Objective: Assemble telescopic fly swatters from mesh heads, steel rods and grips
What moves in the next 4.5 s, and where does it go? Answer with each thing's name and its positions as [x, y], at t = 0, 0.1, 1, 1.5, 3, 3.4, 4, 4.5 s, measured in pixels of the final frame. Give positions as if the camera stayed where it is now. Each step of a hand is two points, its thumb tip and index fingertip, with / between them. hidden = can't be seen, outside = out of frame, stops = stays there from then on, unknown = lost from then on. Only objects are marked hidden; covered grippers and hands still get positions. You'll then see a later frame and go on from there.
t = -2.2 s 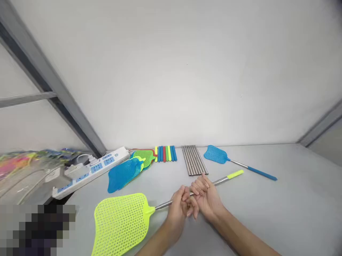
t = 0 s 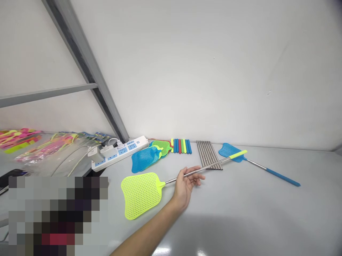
neon yellow telescopic fly swatter: [187, 175] [187, 175] [191, 174] [207, 179] [224, 178] [225, 178] [224, 176] [222, 175]
left hand: [187, 168]/[200, 168] [187, 169]/[201, 168] [188, 168]/[203, 169] [193, 169]/[211, 176] unknown

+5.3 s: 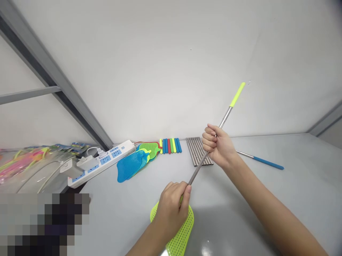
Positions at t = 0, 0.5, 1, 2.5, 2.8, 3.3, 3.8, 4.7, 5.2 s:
neon yellow telescopic fly swatter: [199, 167] [198, 171] [198, 171] [208, 169] [205, 172] [203, 170] [200, 172] stops
left hand: [189, 189]/[186, 202] [190, 194]/[185, 209] [191, 194]/[187, 210] [198, 195]/[193, 200] [197, 197]/[193, 210] [192, 195]/[190, 209] [191, 194]/[189, 208] [190, 192]/[188, 208] [196, 193]/[193, 206]
right hand: [208, 125]/[216, 135] [205, 131]/[212, 142] [204, 132]/[211, 143] [225, 121]/[228, 130] [218, 125]/[224, 136] [218, 125]/[223, 137] [217, 128]/[220, 141] [210, 134]/[213, 147] [207, 132]/[207, 139]

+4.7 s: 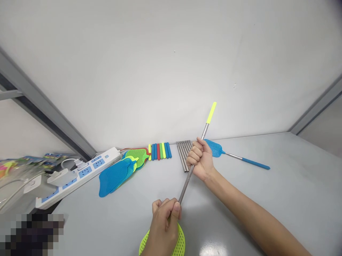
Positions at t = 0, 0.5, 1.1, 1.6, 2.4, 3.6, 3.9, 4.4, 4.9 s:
neon yellow telescopic fly swatter: [186, 183] [189, 181] [184, 181] [183, 180] [180, 174] [179, 181] [180, 182] stops
left hand: [179, 204]/[177, 222] [185, 204]/[183, 219] [184, 202]/[179, 218] [181, 203]/[175, 218] [165, 191]/[165, 197] [163, 195]/[163, 207] [163, 195]/[162, 209] [166, 195]/[162, 210] [169, 194]/[162, 210]
right hand: [199, 140]/[202, 153] [195, 138]/[195, 146] [183, 148]/[188, 160] [185, 145]/[191, 157] [196, 144]/[201, 155] [196, 154]/[197, 168] [193, 155]/[196, 169] [193, 156]/[195, 170] [193, 159]/[193, 174]

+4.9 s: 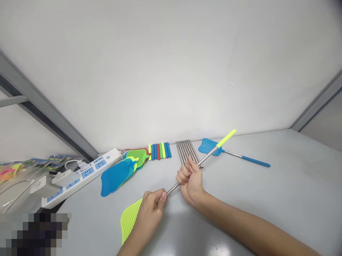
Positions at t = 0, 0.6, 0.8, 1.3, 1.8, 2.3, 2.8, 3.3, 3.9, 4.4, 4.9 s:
left hand: [168, 192]/[161, 208] [171, 191]/[169, 205] [171, 190]/[170, 205] [174, 195]/[173, 204] [173, 195]/[170, 200] stops
right hand: [191, 157]/[192, 173] [191, 162]/[191, 174] [191, 161]/[191, 174] [196, 162]/[196, 175] [196, 162]/[195, 174] [195, 162]/[195, 174] [195, 162]/[195, 174] [193, 164]/[194, 172] [190, 168]/[193, 171] [189, 171]/[191, 169] [189, 175]/[192, 170]

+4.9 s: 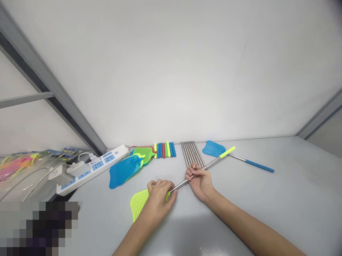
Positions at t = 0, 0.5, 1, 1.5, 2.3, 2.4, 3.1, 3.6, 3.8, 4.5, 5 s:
right hand: [193, 173]/[197, 169] [192, 175]/[197, 170] [191, 174]/[197, 170] [192, 171]/[195, 168] [193, 167]/[190, 166] [193, 167]/[190, 166] [190, 168]/[186, 173] [190, 167]/[187, 177] [191, 166]/[188, 177] [190, 166]/[185, 177] [189, 167]/[181, 175]

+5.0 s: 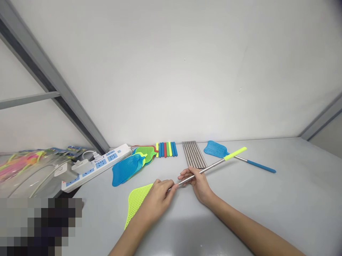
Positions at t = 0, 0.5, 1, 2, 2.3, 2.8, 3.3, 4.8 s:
neon yellow telescopic fly swatter: [188, 179] [190, 182] [192, 185] [192, 190] [191, 187] [191, 185] [192, 178] [181, 187]
left hand: [178, 187]/[174, 198] [177, 193]/[173, 204] [185, 196]/[182, 207] [188, 198]/[187, 207] [185, 194]/[190, 193] [218, 248]/[227, 244] [184, 189]/[186, 191] [152, 175]/[165, 172]
right hand: [191, 167]/[183, 174] [195, 165]/[191, 174] [200, 165]/[200, 178] [195, 172]/[195, 186] [196, 170]/[195, 185] [202, 166]/[199, 177] [204, 166]/[195, 175] [181, 182]/[174, 205]

